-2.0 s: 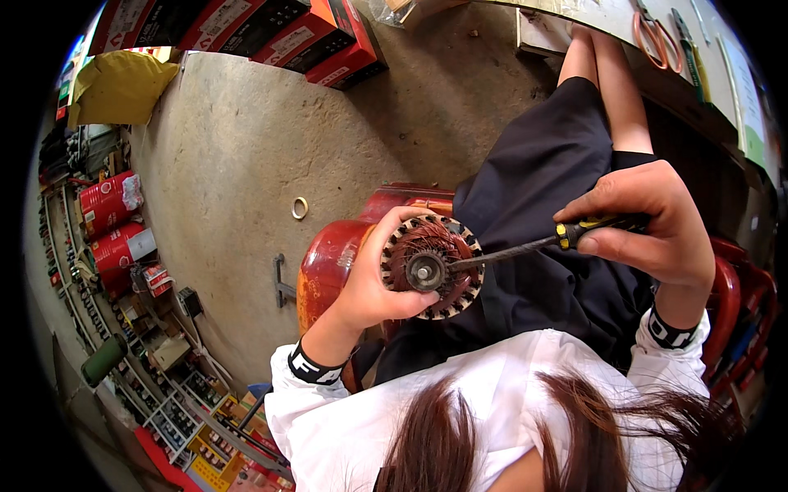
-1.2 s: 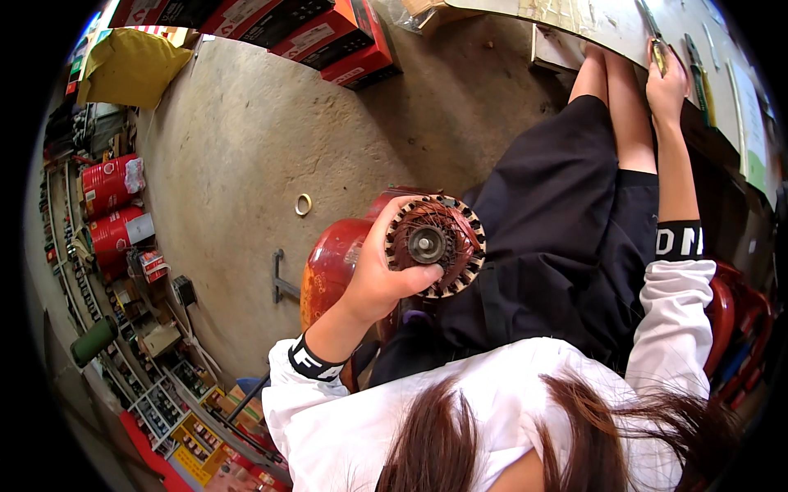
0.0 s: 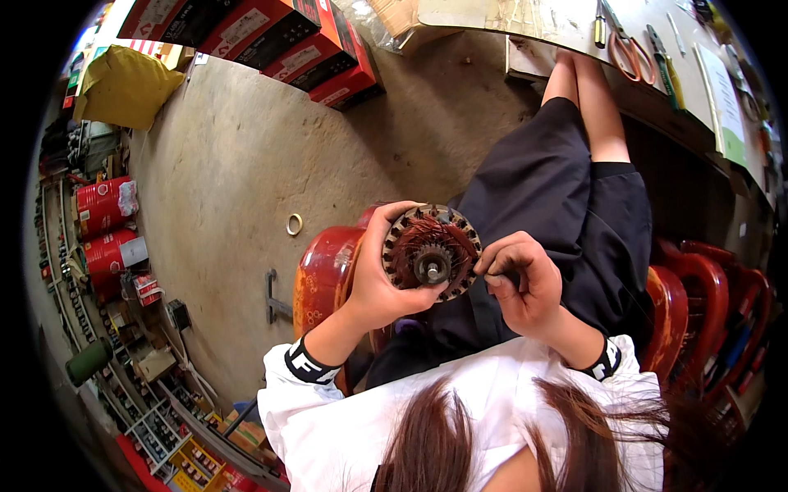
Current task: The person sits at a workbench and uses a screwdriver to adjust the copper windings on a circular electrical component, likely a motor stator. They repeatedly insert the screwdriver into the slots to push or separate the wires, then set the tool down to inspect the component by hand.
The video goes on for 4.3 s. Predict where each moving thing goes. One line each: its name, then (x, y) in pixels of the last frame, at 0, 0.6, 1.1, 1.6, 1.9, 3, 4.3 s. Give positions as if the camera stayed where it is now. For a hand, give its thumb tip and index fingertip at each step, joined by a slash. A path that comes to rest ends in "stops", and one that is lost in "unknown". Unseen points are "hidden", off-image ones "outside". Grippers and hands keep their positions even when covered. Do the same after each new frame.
round motor armature with copper windings: (431, 252) (428, 246) (426, 269) (453, 288) (448, 260) (450, 249) (432, 285)
left hand: (442, 285)/(417, 207) (435, 272)/(417, 205) (408, 297)/(432, 221) (440, 323)/(460, 249) (446, 300)/(446, 218) (449, 284)/(439, 209) (399, 289)/(423, 217)
right hand: (490, 275)/(495, 269) (503, 251)/(504, 246) (558, 188)/(549, 185) (559, 166)/(552, 161) (558, 239)/(551, 219) (553, 243)/(568, 202) (436, 339)/(437, 219)

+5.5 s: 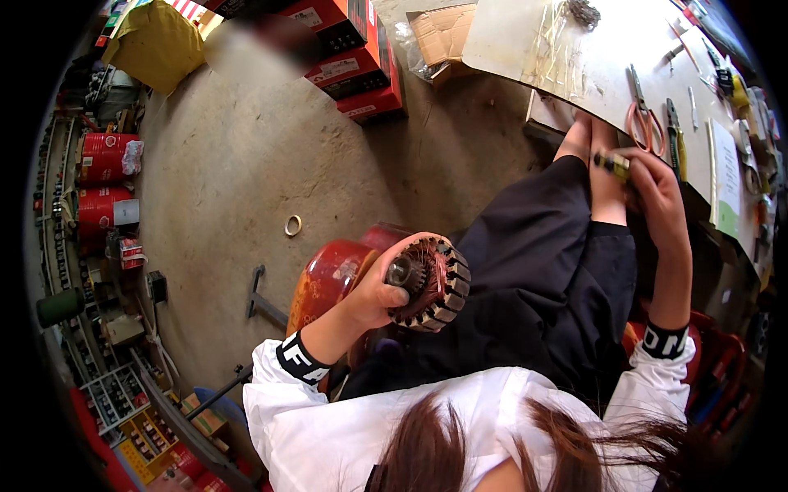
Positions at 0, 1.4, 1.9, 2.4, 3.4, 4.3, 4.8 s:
round motor armature with copper windings: (427, 284) (437, 293) (437, 293) (438, 291) (409, 257) (323, 209) (336, 223)
screwdriver with black and yellow handle: (601, 160) (559, 259) (562, 257) (558, 255) (519, 233) (364, 172) (430, 198)
left hand: (396, 302)/(444, 244) (436, 327)/(453, 254) (437, 325)/(453, 254) (439, 323)/(454, 254) (415, 282)/(416, 222) (326, 217)/(320, 182) (359, 245)/(321, 182)
right hand: (630, 160)/(613, 158) (596, 253)/(585, 236) (598, 254)/(588, 233) (591, 250)/(585, 232) (532, 242)/(523, 225) (376, 172)/(385, 175) (455, 207)/(450, 189)

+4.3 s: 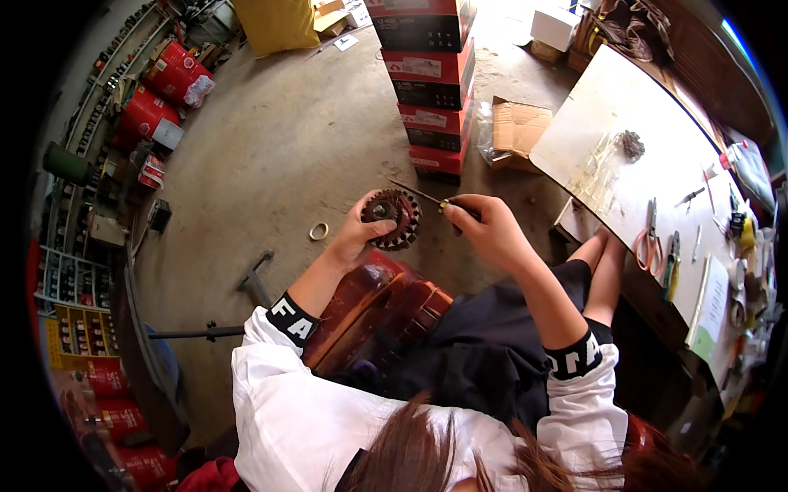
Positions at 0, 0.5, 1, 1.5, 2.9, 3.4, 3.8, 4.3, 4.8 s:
round motor armature with copper windings: (390, 219) (400, 233) (404, 263) (404, 270) (434, 305) (432, 297) (420, 273) (416, 267) (411, 265)
screwdriver with black and yellow handle: (443, 204) (489, 239) (497, 279) (492, 290) (474, 278) (470, 274) (478, 316) (470, 324) (483, 310)
left hand: (393, 225)/(395, 199) (410, 257)/(402, 198) (399, 294)/(417, 226) (397, 301)/(419, 232) (429, 266)/(454, 285) (435, 269)/(450, 277) (422, 256)/(428, 249) (426, 261)/(423, 246) (426, 261)/(418, 241)
right hand: (448, 209)/(449, 215) (496, 255)/(495, 242) (503, 295)/(503, 273) (497, 304)/(497, 285) (449, 303)/(452, 281) (451, 292)/(457, 278) (481, 327)/(473, 320) (470, 336)/(473, 321) (487, 326)/(487, 302)

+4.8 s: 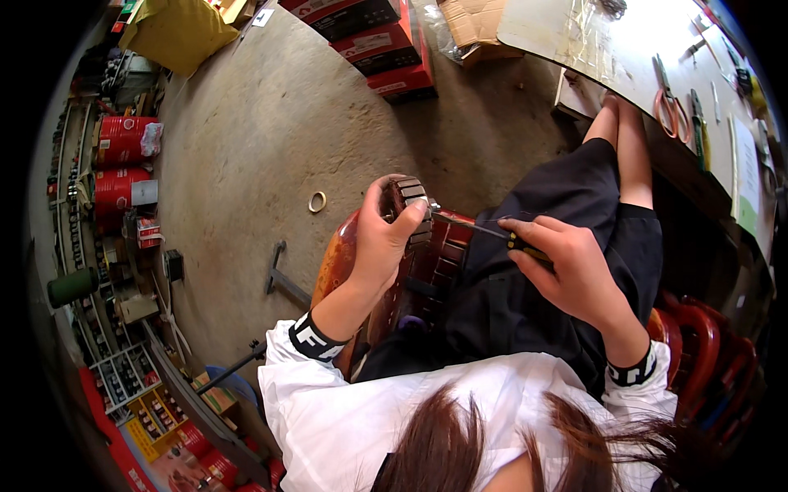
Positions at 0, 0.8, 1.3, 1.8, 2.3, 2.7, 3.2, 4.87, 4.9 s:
round motor armature with copper windings: (406, 210) (395, 200) (367, 171) (375, 184) (381, 184) (378, 188) (375, 185) (400, 212) (400, 214)
screwdriver with black and yellow handle: (508, 239) (492, 227) (410, 211) (485, 223) (463, 253) (454, 253) (444, 257) (463, 262) (463, 264)
left hand: (421, 201)/(405, 179) (415, 197)/(389, 173) (395, 168)/(353, 145) (363, 173)/(375, 154) (372, 177)/(378, 152) (370, 183)/(370, 153) (364, 179)/(369, 151) (355, 174)/(434, 174) (355, 174)/(436, 176)
right hand: (519, 258)/(510, 227) (500, 246)/(508, 234) (431, 236)/(433, 229) (490, 236)/(490, 222) (479, 251)/(447, 267) (467, 252)/(442, 274) (458, 252)/(432, 281) (461, 279)/(470, 272) (461, 280)/(470, 273)

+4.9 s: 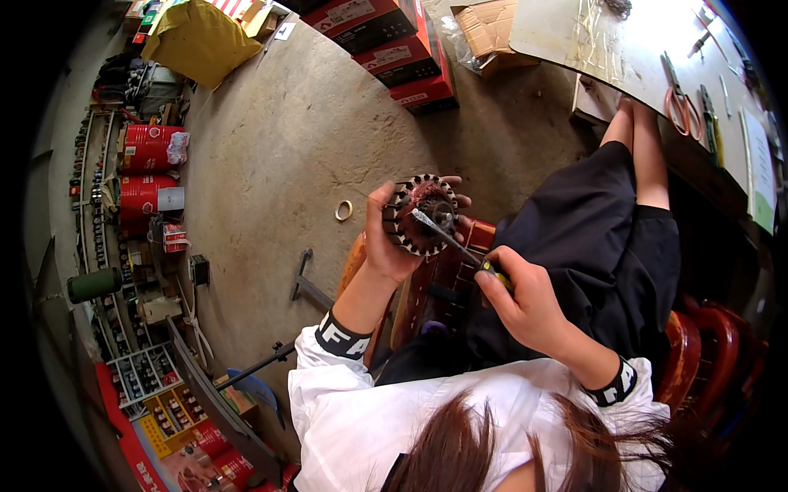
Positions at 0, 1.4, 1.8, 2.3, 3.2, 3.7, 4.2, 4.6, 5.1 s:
round motor armature with copper windings: (421, 215) (427, 225) (428, 225) (441, 235) (467, 267) (465, 258) (441, 250) (442, 247) (455, 269)
screwdriver with black and yellow handle: (480, 262) (515, 249) (510, 253) (512, 240) (503, 222) (521, 236) (532, 258) (557, 279) (567, 281)
left hand: (378, 177)/(455, 180) (407, 196)/(447, 185) (406, 192)/(453, 194) (399, 183)/(489, 221) (429, 206)/(487, 229) (462, 305)/(478, 211) (379, 277)/(470, 217) (384, 278)/(465, 212) (453, 323)/(464, 219)
right hand: (479, 277)/(488, 271) (518, 261)/(532, 260) (513, 264)/(516, 271) (515, 253)/(517, 249) (482, 237)/(478, 245) (510, 241)/(499, 276) (539, 265)/(532, 274) (565, 298)/(559, 286) (575, 295)/(570, 284)

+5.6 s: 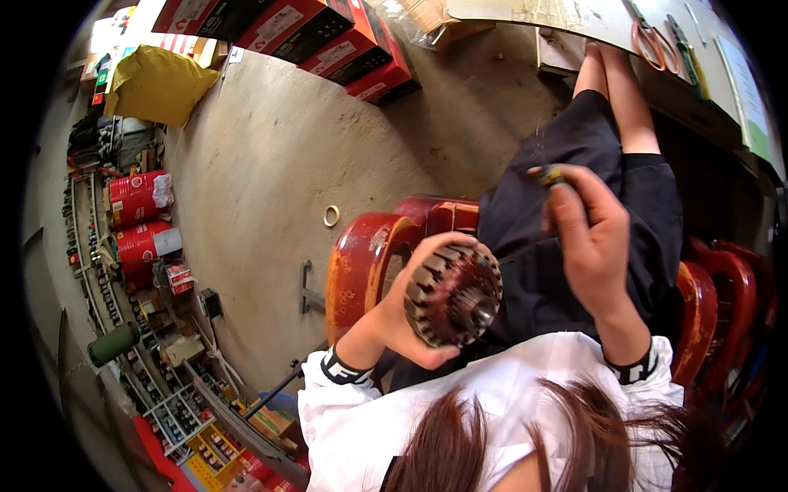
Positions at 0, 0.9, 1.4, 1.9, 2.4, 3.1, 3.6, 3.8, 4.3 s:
round motor armature with copper windings: (453, 295) (405, 248) (422, 257) (431, 266) (433, 268) (437, 272) (441, 269) (434, 256) (442, 271)
screwdriver with black and yellow handle: (549, 176) (528, 253) (532, 256) (547, 274) (549, 278) (556, 276) (553, 271) (541, 261) (522, 250)
left hand: (458, 357)/(470, 238) (354, 281)/(436, 206) (412, 311)/(438, 203) (442, 316)/(432, 204) (445, 314)/(438, 206) (449, 317)/(446, 214) (449, 314)/(449, 214) (448, 300)/(434, 200) (468, 299)/(439, 218)
right hand: (551, 192)/(542, 184) (537, 275)/(535, 253) (540, 279)/(538, 253) (558, 291)/(540, 287) (562, 288)/(545, 288) (566, 287)/(554, 280) (560, 289)/(552, 262) (546, 282)/(545, 244) (524, 272)/(522, 266)

